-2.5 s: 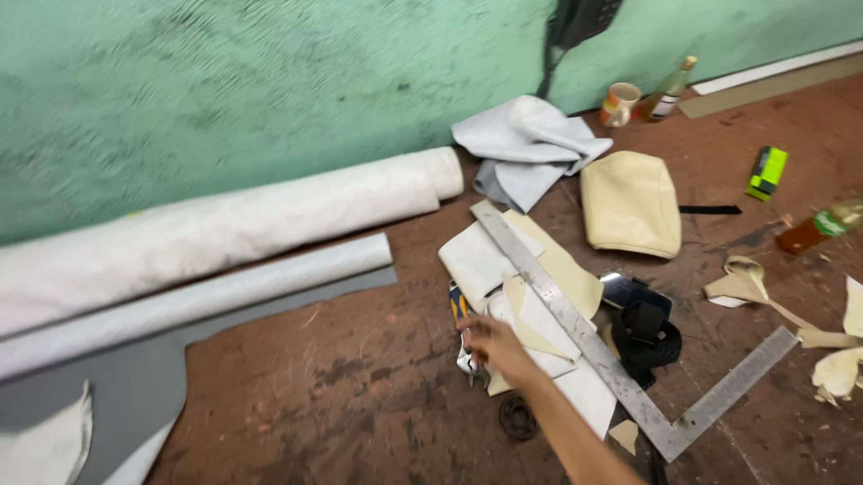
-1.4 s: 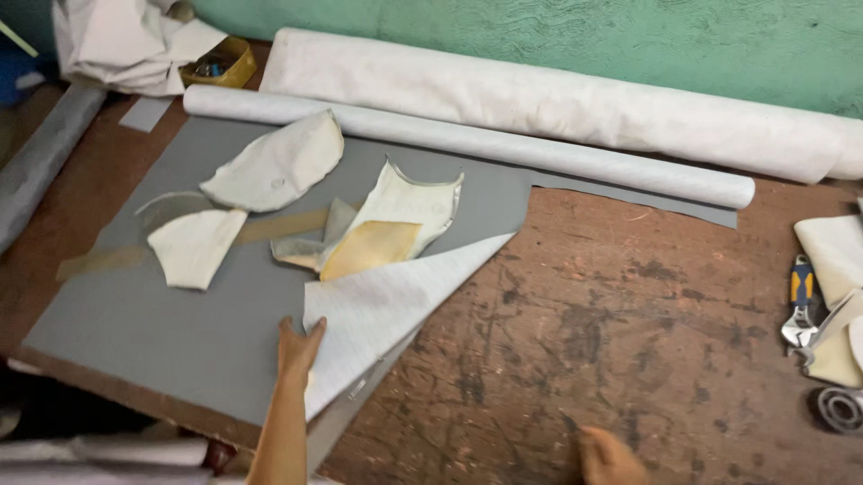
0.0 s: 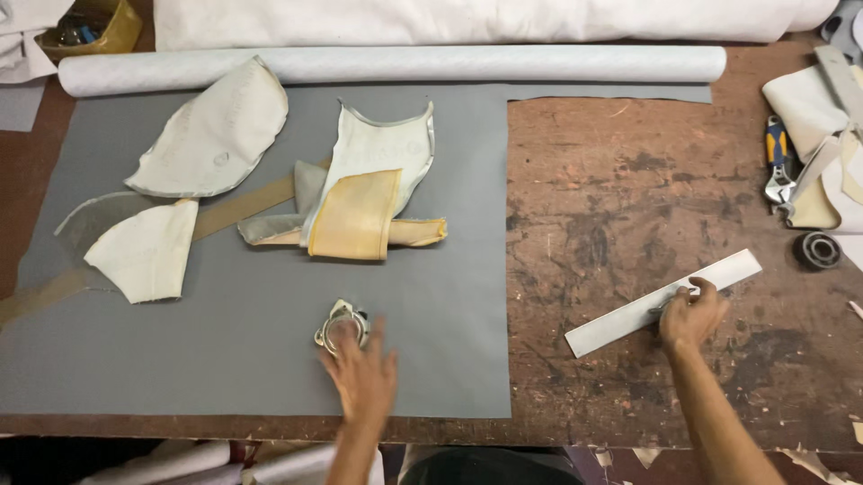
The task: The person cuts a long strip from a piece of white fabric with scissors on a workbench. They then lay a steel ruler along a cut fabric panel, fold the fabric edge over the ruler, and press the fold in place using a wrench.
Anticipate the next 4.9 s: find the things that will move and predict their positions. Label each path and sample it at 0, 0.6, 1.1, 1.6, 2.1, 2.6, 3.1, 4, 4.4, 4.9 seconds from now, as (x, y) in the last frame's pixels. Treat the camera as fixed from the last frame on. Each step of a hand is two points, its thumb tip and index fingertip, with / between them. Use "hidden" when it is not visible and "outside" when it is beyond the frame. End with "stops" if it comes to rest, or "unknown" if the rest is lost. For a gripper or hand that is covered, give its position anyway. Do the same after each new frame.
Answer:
round metal lamp weight: (343, 329) (199, 305) (189, 320) stops
curved grey panel with yellow backing: (355, 214) (355, 214) (376, 271) (445, 258) (390, 295) (382, 301) (370, 302) (344, 315) (261, 305) (248, 330)
left hand: (396, 356)/(386, 323) (240, 307)/(207, 277) (318, 255)/(309, 235) (391, 361)/(399, 270) (383, 344)/(393, 330) (377, 377)/(378, 351) (356, 376)/(357, 371) (330, 404)/(333, 406) (211, 372)/(217, 364) (180, 365)/(184, 365)
right hand: (678, 278)/(690, 266) (401, 279)/(406, 261) (392, 288)/(393, 290) (435, 288)/(447, 273) (393, 327)/(403, 299) (407, 379)/(430, 372) (379, 393)/(403, 365) (383, 318)/(391, 320) (346, 271)/(355, 262) (390, 335)/(391, 339)

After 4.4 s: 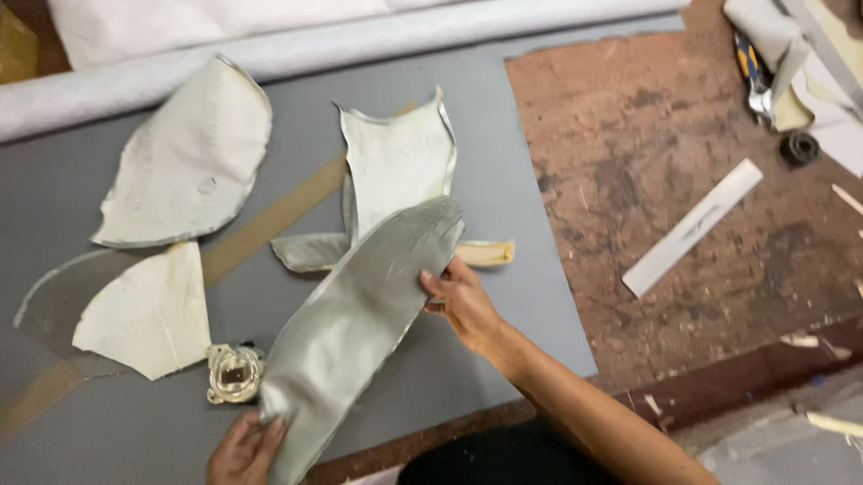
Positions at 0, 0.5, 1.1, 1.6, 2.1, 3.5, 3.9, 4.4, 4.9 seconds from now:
curved grey panel with yellow backing: (353, 330) (352, 362) (421, 364) (420, 363) (424, 363) (286, 312) stops
long silver panel with white backing: (399, 164) (399, 164) (399, 164) (399, 164) (399, 164) (394, 186) (419, 251) (338, 123) (398, 173)
narrow yellow-backed fabric strip: (321, 252) (321, 252) (321, 252) (321, 252) (321, 252) (424, 278) (406, 355) (428, 205) (428, 205)
left hand: (283, 421)/(285, 411) (241, 426)/(242, 425) (442, 381)/(427, 341) (420, 381)/(390, 340) (367, 366)/(336, 339) (364, 254)/(332, 223) (366, 234)/(361, 227) (282, 106)/outside (343, 259)/(272, 169)
right hand: (422, 270)/(419, 259) (475, 324)/(475, 327) (482, 377)/(474, 324) (502, 385)/(498, 315) (516, 377)/(523, 312) (456, 287)/(457, 286) (420, 362)/(421, 357) (449, 296)/(473, 203) (400, 308)/(407, 291)

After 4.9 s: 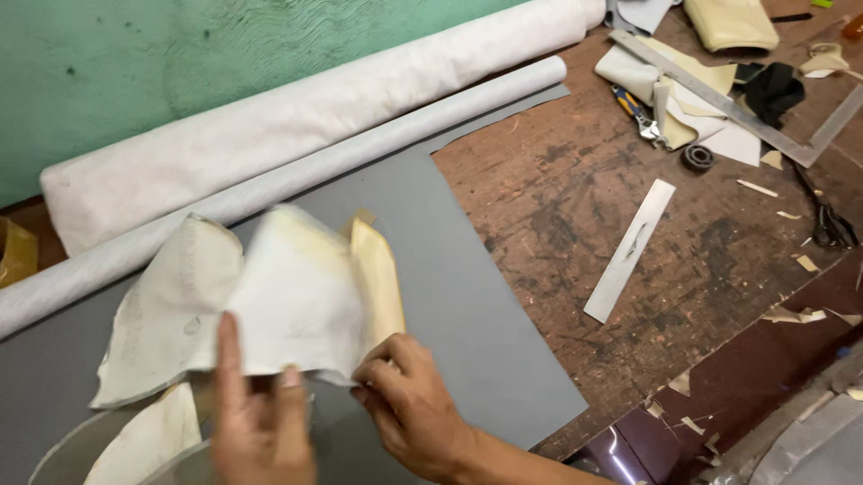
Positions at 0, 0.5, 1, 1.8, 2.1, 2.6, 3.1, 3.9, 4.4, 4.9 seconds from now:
long silver panel with white backing: (299, 296) (468, 341) (458, 311) (445, 291) (437, 281) (428, 270) (437, 268) (440, 267) (445, 266) (446, 269)
narrow yellow-backed fabric strip: (382, 290) (382, 290) (382, 290) (347, 324) (296, 348) stops
left hand: (286, 368)/(217, 312) (470, 280)/(463, 240) (472, 262)/(459, 234) (359, 338)/(333, 321) (379, 327)/(361, 301) (509, 365)/(494, 323) (539, 388)/(531, 344) (557, 400)/(547, 349) (547, 383)/(535, 343) (555, 411)/(555, 362)
right hand: (350, 396)/(353, 380) (492, 329)/(490, 332) (517, 324)/(516, 327) (505, 307)/(506, 316) (496, 307)/(498, 314) (531, 377)/(535, 379) (545, 400)/(547, 377) (560, 404)/(557, 364) (563, 415)/(561, 374) (563, 407)/(558, 371)

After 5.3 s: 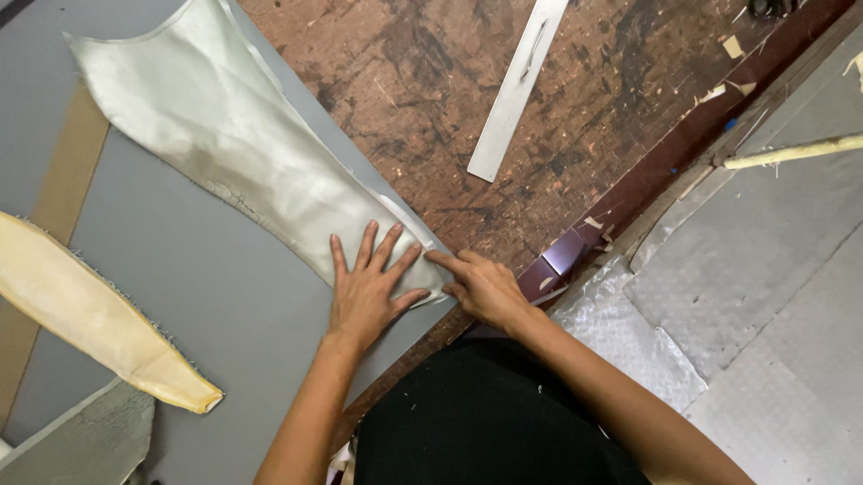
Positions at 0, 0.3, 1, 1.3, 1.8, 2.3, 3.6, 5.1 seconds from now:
long silver panel with white backing: (249, 151) (251, 155) (275, 163) (282, 153) (276, 145) (284, 151) (282, 152) (288, 156)
left hand: (429, 295)/(422, 243) (396, 277)/(392, 241) (383, 288)/(379, 282) (385, 284)/(367, 285) (377, 288)/(360, 277) (365, 284)/(331, 277) (365, 293)/(339, 272) (428, 280)/(366, 269)
right hand: (445, 289)/(428, 251) (422, 298)/(403, 262) (425, 291)/(383, 264) (431, 285)/(382, 259) (428, 285)/(368, 260) (427, 287)/(372, 263) (414, 292)/(363, 264) (441, 276)/(411, 236)

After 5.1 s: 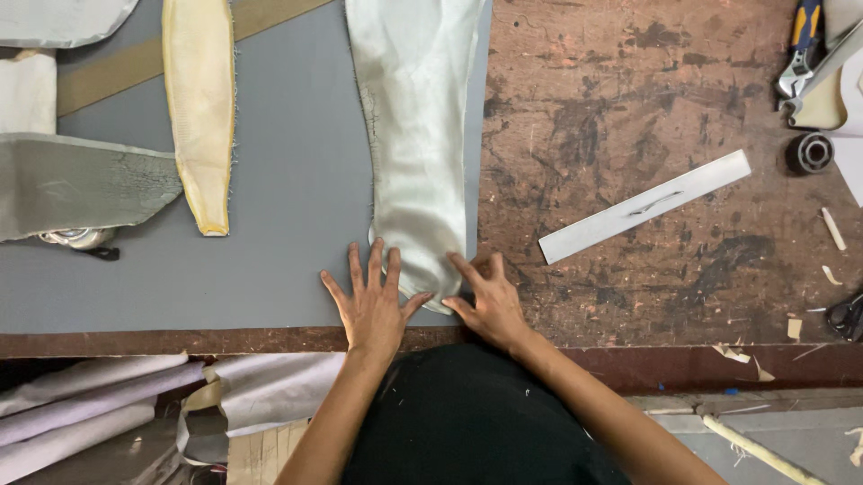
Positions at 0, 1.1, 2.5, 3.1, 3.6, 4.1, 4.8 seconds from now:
steel ruler with handle: (645, 206) (645, 206) (645, 206) (645, 206) (645, 206) (647, 208) (454, 174)
long silver panel with white backing: (418, 128) (406, 123) (404, 108) (395, 102) (389, 109) stops
left hand: (429, 297)/(394, 249) (425, 309)/(452, 267) (422, 318)/(462, 263) (423, 318)/(461, 261) (423, 311)/(457, 257) (432, 311)/(467, 257) (427, 310)/(447, 243)
right hand: (442, 303)/(447, 256) (443, 283)/(444, 281) (443, 315)/(463, 274) (443, 323)/(462, 278) (514, 289)/(522, 272) (632, 201)/(640, 211) (454, 213)/(459, 217)

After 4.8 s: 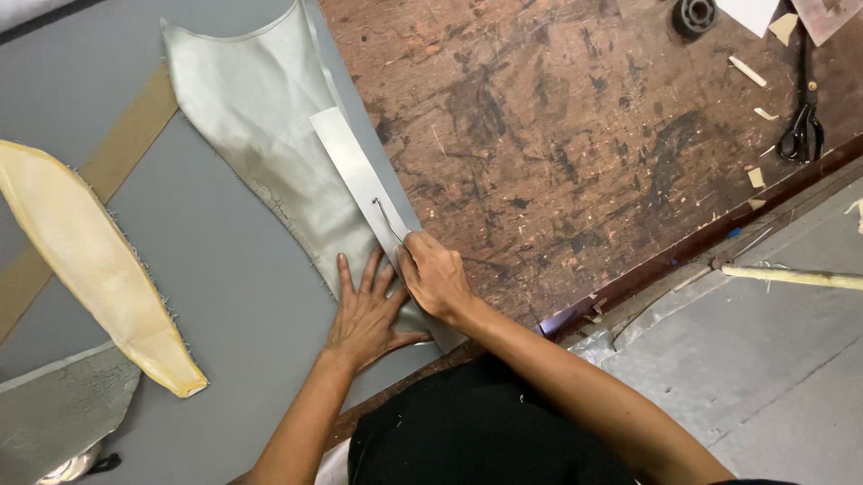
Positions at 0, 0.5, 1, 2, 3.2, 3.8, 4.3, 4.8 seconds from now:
steel ruler with handle: (380, 220) (363, 213) (372, 217) stops
long silver panel with white backing: (294, 168) (294, 168) (294, 168) (299, 172) (302, 177) (298, 178) (302, 185) (293, 191)
left hand: (428, 342)/(413, 271) (423, 341)/(383, 272) (394, 341)/(358, 290) (372, 328)/(373, 317) (369, 332)/(347, 312) (388, 338)/(372, 321) (405, 351)/(426, 324) (395, 354)/(420, 332)
right hand: (402, 250)/(409, 249) (382, 248)/(391, 246) (412, 253)/(418, 241) (406, 335)/(394, 317) (401, 342)/(370, 325) (428, 340)/(398, 312) (454, 338)/(448, 293) (453, 336)/(457, 299)

